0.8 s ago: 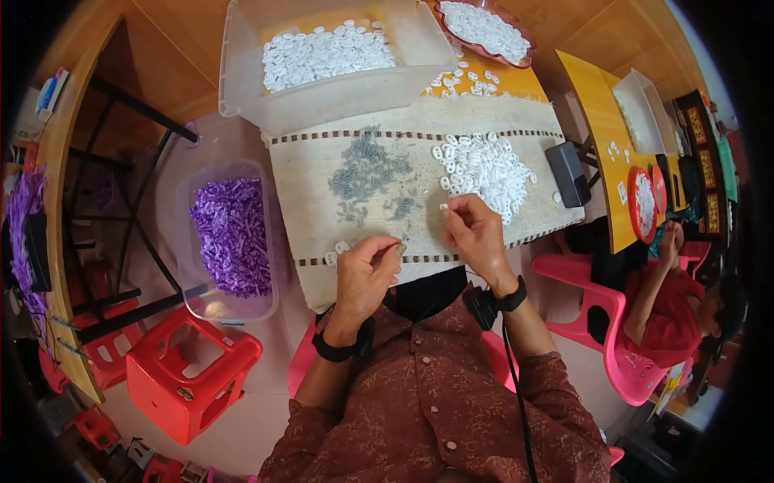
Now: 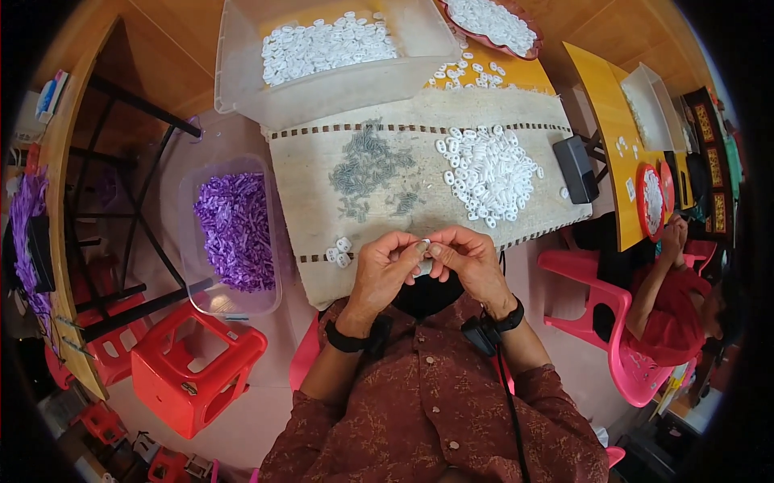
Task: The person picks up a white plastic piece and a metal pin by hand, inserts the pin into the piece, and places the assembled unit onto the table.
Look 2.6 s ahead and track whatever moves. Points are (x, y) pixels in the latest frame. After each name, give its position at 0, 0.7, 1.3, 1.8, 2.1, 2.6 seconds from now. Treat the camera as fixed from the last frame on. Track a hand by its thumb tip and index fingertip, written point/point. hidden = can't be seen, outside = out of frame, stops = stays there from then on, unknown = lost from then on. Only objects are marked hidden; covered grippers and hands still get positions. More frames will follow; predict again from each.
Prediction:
left hand: (421, 246)/(423, 246) (416, 242)/(422, 246) (389, 214)/(389, 210) (387, 203)/(386, 198) stops

